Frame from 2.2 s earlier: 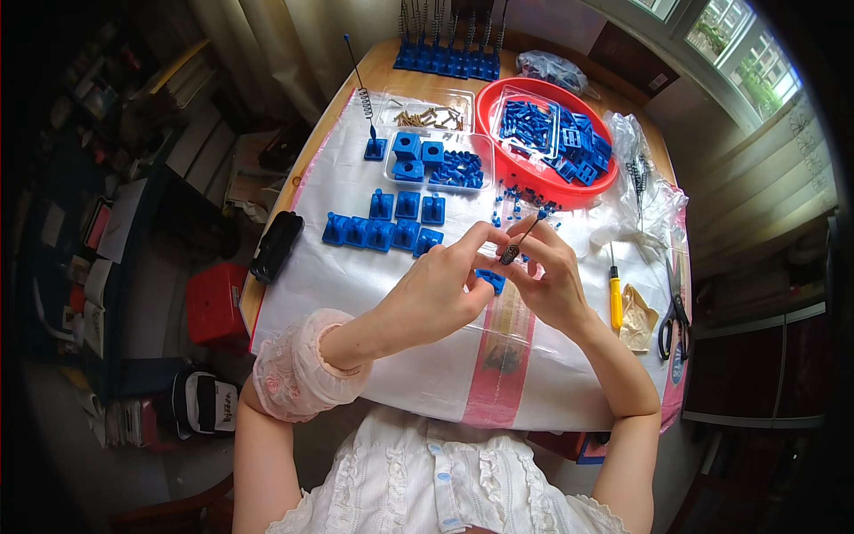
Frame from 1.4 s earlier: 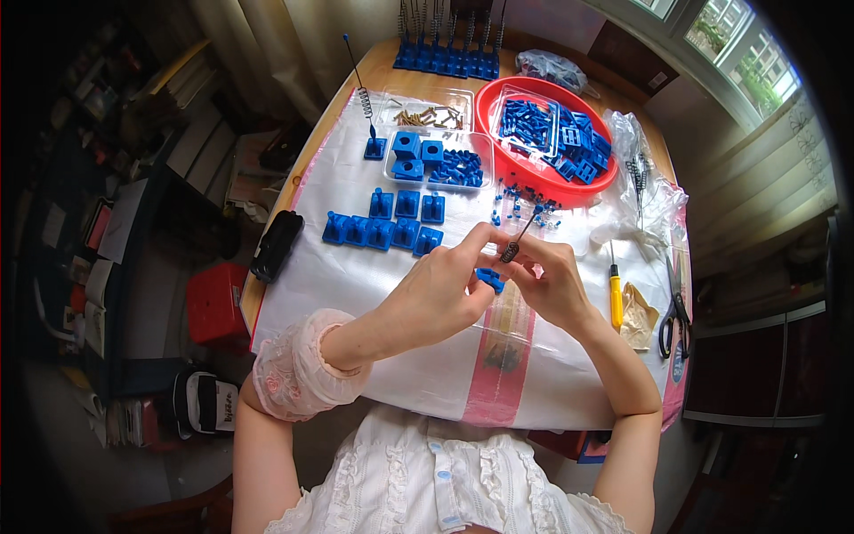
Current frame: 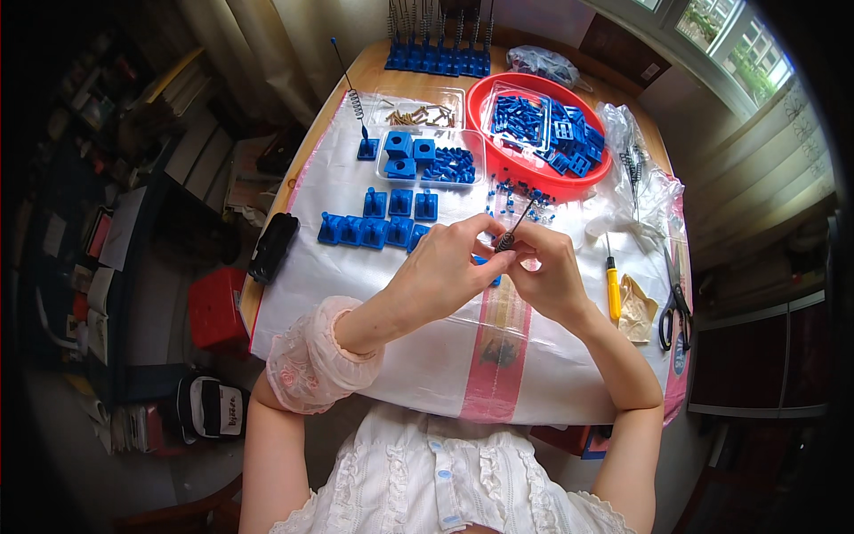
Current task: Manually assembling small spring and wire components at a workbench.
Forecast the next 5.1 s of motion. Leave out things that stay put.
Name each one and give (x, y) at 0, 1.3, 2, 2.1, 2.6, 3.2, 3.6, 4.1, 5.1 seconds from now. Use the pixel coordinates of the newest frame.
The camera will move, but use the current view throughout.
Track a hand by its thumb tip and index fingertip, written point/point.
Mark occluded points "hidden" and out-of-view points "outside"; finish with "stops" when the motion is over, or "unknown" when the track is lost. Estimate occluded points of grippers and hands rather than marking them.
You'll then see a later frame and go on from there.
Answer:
small white squeeze bottle with thin nozzle: (598, 227) (598, 227) (598, 227) (600, 224) (641, 261) (641, 333) (644, 273) (625, 289) (609, 300)
left hand: (507, 256)/(501, 237) (501, 259)/(504, 243) (500, 261)/(507, 242) (501, 262)/(506, 245) (504, 259)/(509, 242) (505, 260)/(507, 244) (506, 260)/(507, 242) (504, 259)/(507, 241) (496, 260)/(483, 256)
right hand: (501, 255)/(504, 246) (719, 227)/(720, 218) (604, 241)/(613, 216) (596, 237)/(606, 217) (633, 264)/(634, 250) (652, 331)/(636, 323) (653, 275)/(636, 268) (615, 302)/(617, 287) (600, 306)/(593, 292)

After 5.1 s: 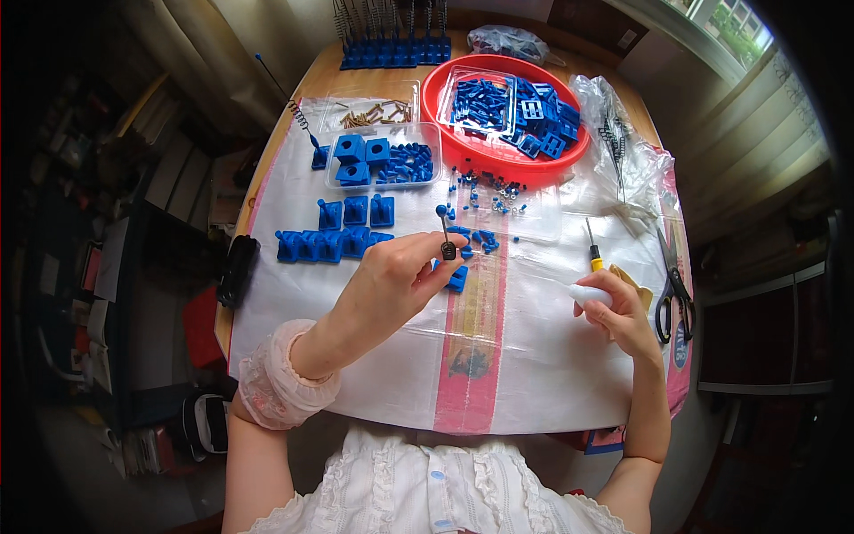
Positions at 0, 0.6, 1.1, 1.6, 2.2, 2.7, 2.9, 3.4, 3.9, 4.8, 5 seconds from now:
small white squeeze bottle with thin nozzle: (592, 296) (579, 297) (575, 297) (586, 290) (583, 289) (574, 278) (572, 280) (568, 279) (567, 278) stops
right hand: (584, 303)/(576, 287) (568, 306)/(562, 289) (565, 300)/(556, 288) (576, 291)/(569, 284) (566, 290)/(561, 285) (555, 281)/(552, 276) (553, 283)/(550, 277) (550, 283)/(547, 277) stops

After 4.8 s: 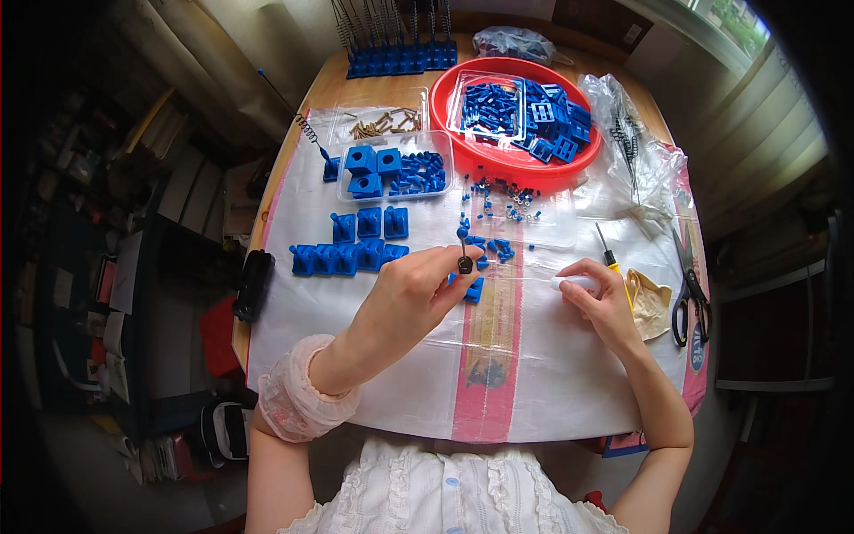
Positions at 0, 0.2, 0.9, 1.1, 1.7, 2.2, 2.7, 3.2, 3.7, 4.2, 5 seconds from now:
small white squeeze bottle with thin nozzle: (578, 284) (577, 284) (577, 310) (580, 315) (590, 309) (585, 326) (586, 349) (583, 338) (582, 337) (580, 336) (590, 302)
left hand: (469, 278)/(453, 278) (469, 279)/(453, 278) (470, 280)/(463, 269) (469, 279)/(466, 265) (473, 269)/(475, 249) (475, 270)/(473, 254) (475, 271)/(457, 269) (475, 271)/(473, 256) stops
right hand: (562, 285)/(559, 281) (560, 287)/(558, 281) (560, 315)/(557, 302) (567, 323)/(565, 305) (573, 316)/(575, 303) (568, 324)/(570, 311) (566, 340)/(566, 336) (560, 328)/(560, 326) (558, 326)/(558, 327) (555, 325)/(555, 326) (572, 304)/(574, 289)

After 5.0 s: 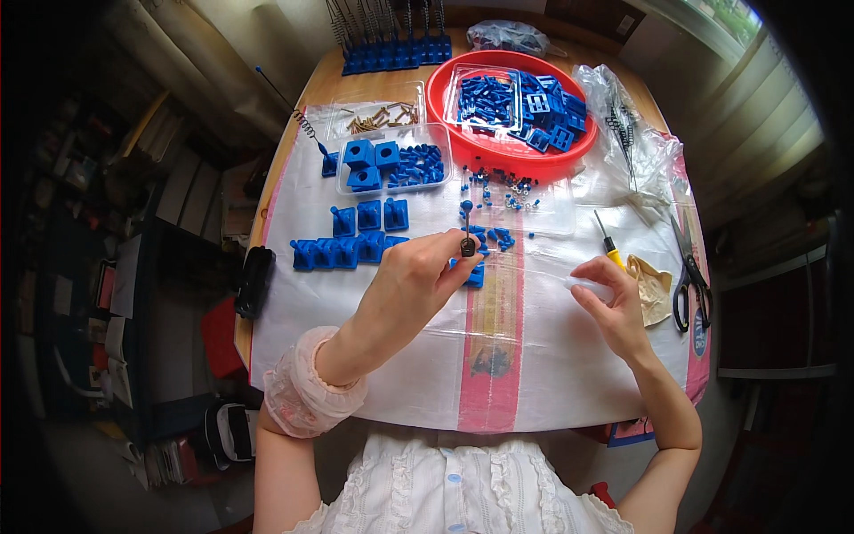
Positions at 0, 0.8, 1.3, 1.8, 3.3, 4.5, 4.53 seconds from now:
small white squeeze bottle with thin nozzle: (591, 288) (584, 283) (582, 281) (587, 282) (579, 339) (572, 312) (572, 311)
right hand: (574, 291)/(575, 276) (566, 286)/(568, 273) (562, 283)/(564, 273) (568, 284)/(569, 272) (560, 348)/(578, 329) (561, 315)/(566, 298) (560, 315)/(566, 297)

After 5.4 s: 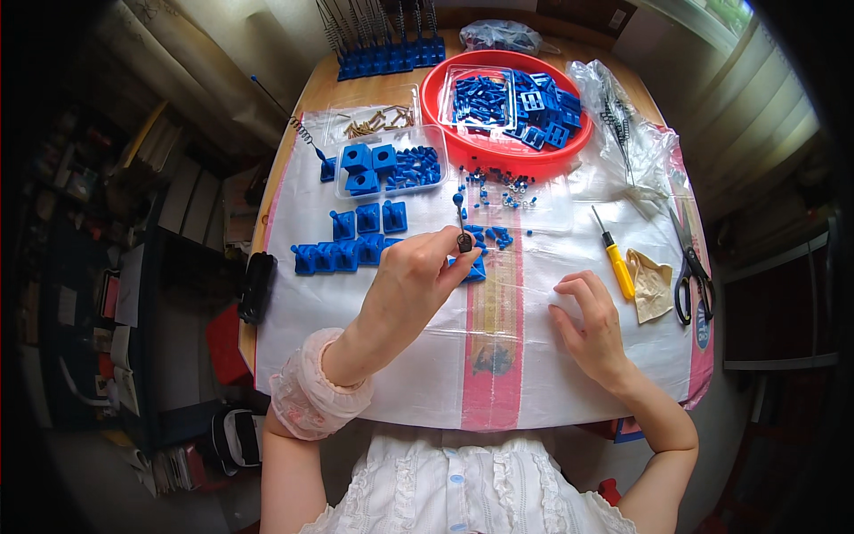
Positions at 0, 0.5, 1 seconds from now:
left hand: (474, 255)/(454, 256) (471, 254)/(465, 242) (473, 254)/(467, 241)

